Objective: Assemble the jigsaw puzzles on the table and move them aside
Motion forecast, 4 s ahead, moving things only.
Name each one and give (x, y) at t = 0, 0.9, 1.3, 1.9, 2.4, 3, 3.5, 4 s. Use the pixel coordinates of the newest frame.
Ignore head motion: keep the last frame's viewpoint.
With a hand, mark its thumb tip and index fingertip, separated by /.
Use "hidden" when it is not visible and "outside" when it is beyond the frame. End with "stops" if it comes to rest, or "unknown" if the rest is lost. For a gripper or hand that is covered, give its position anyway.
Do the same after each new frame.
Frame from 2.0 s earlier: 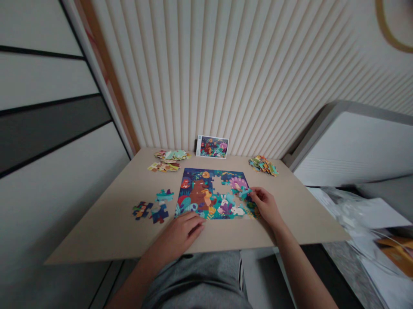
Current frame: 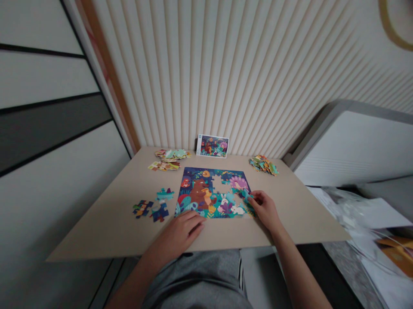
turquoise jigsaw piece: (244, 195) (246, 193) (218, 176) (218, 177) (218, 178) (220, 189) stops
right hand: (248, 198)/(250, 196) (250, 194)/(249, 193) (222, 177)/(222, 174) (220, 180)/(221, 181) (220, 180)/(221, 182) (221, 187)/(224, 191) (220, 188)/(223, 191) (217, 189)/(218, 189)

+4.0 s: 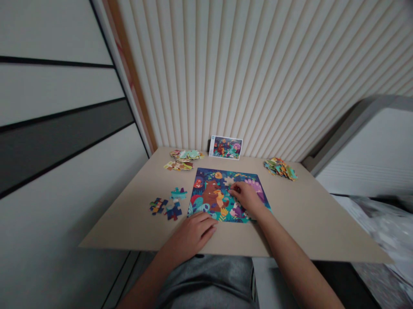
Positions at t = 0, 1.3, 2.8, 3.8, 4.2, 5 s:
left hand: (215, 229)/(220, 227) (215, 228)/(220, 227) (224, 197)/(230, 195) stops

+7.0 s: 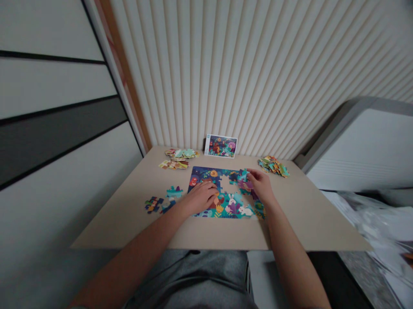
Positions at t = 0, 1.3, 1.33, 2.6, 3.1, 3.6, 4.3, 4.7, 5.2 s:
turquoise jigsaw piece: (239, 177) (236, 192) (236, 192) (236, 190) (236, 190) (236, 190) hidden hidden hidden
dark blue jigsaw piece: (166, 207) (166, 207) (166, 207) (166, 207) (166, 207) (171, 210) (224, 177) (226, 185) (225, 186)
left hand: (215, 196)/(220, 195) (215, 196)/(220, 195) (215, 196)/(220, 195) (206, 242)/(213, 234) (165, 217)/(165, 205) (171, 216)/(176, 201) (224, 177)/(218, 179) (220, 184)/(221, 183) (222, 194)/(226, 193)
right hand: (247, 174)/(245, 170) (239, 186)/(237, 186) (239, 187)/(237, 185) (247, 183)/(245, 182) (245, 184)/(244, 183) (245, 184)/(243, 184) (234, 181)/(230, 179) (231, 183)/(231, 183) (228, 185)/(228, 184)

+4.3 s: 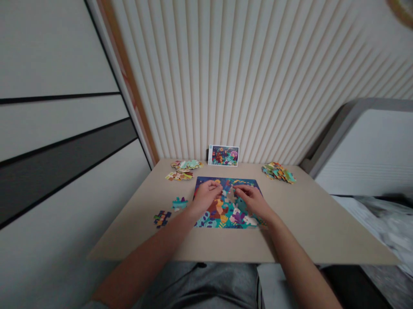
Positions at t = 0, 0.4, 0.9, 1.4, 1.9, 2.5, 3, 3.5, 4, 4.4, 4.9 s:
dark blue jigsaw piece: (226, 186) (229, 194) (229, 195) (230, 198) (229, 197) (227, 197) (227, 197) (227, 197) hidden hidden hidden
navy and orange jigsaw piece: (162, 219) (162, 219) (162, 219) (162, 219) (162, 219) (162, 219) (162, 219) (162, 219) (192, 205) (237, 197) (229, 186)
left hand: (226, 186)/(221, 188) (224, 193)/(225, 193) (226, 203)/(230, 202) (227, 206)/(229, 206) (231, 207)/(234, 204) (220, 241)/(222, 239) (187, 234)/(193, 225) (163, 223)/(166, 208) (181, 206)/(190, 202) (232, 196)/(237, 194) (219, 189)/(224, 183)
right hand: (237, 190)/(233, 188) (234, 192)/(235, 192) (232, 194)/(232, 193) (236, 193)/(236, 191) (250, 188)/(248, 189) (249, 189)/(247, 191) (247, 189)/(245, 191) (244, 190)/(243, 192) (230, 195)/(228, 201) (233, 195)/(228, 192) (235, 185)/(234, 185)

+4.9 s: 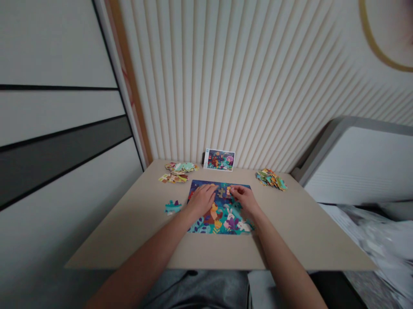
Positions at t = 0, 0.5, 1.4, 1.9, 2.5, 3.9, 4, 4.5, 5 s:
teal, purple and white jigsaw piece: (173, 207) (173, 207) (173, 207) (176, 208) (170, 211) (173, 208) (175, 211) (227, 197) (248, 202)
left hand: (214, 194)/(219, 188) (220, 203)/(224, 197) (218, 203)/(223, 195) (178, 213)/(180, 199) (165, 212)/(172, 207) (171, 213)/(173, 196) (174, 210)/(176, 200) (227, 195)/(224, 193) (227, 216)/(232, 214)
right hand: (230, 190)/(229, 190) (226, 190)/(225, 190) (226, 198)/(222, 192) (226, 199)/(222, 193) (227, 202)/(222, 194) (227, 202)/(223, 195) (227, 202)/(223, 196) (231, 195)/(227, 191) (249, 201)/(248, 198)

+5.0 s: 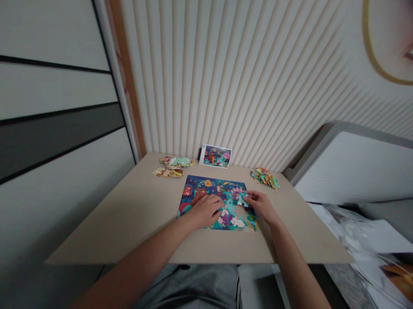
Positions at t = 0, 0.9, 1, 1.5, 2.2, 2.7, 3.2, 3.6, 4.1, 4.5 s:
teal, purple and white jigsaw piece: (243, 199) (242, 209) (242, 209) hidden hidden hidden hidden hidden hidden hidden
forest animal jigsaw puzzle: (216, 203) (216, 203) (216, 203) (216, 204) (219, 205) (244, 210) (258, 208) (261, 211) (267, 210) (276, 210)
pile of colourful jigsaw pieces: (265, 178) (265, 178) (265, 178) (265, 178) (265, 178) (265, 178) (265, 178) (265, 178) (260, 175) (257, 174)
left hand: (221, 212)/(226, 210) (233, 224)/(236, 217) (233, 227)/(239, 218) (208, 202)/(212, 190) (197, 211)/(205, 196) (223, 216)/(230, 203) (242, 217)/(255, 211) (249, 219)/(260, 210) (258, 222)/(270, 208) (263, 206)/(270, 195)
right hand: (244, 198)/(242, 195) (240, 211)/(238, 205) (240, 212)/(236, 207) (238, 214)/(235, 198) (246, 216)/(241, 202) (265, 220)/(265, 201) (278, 221)/(277, 201) (286, 187)/(283, 181) (260, 173)/(262, 170) (256, 174)/(258, 170)

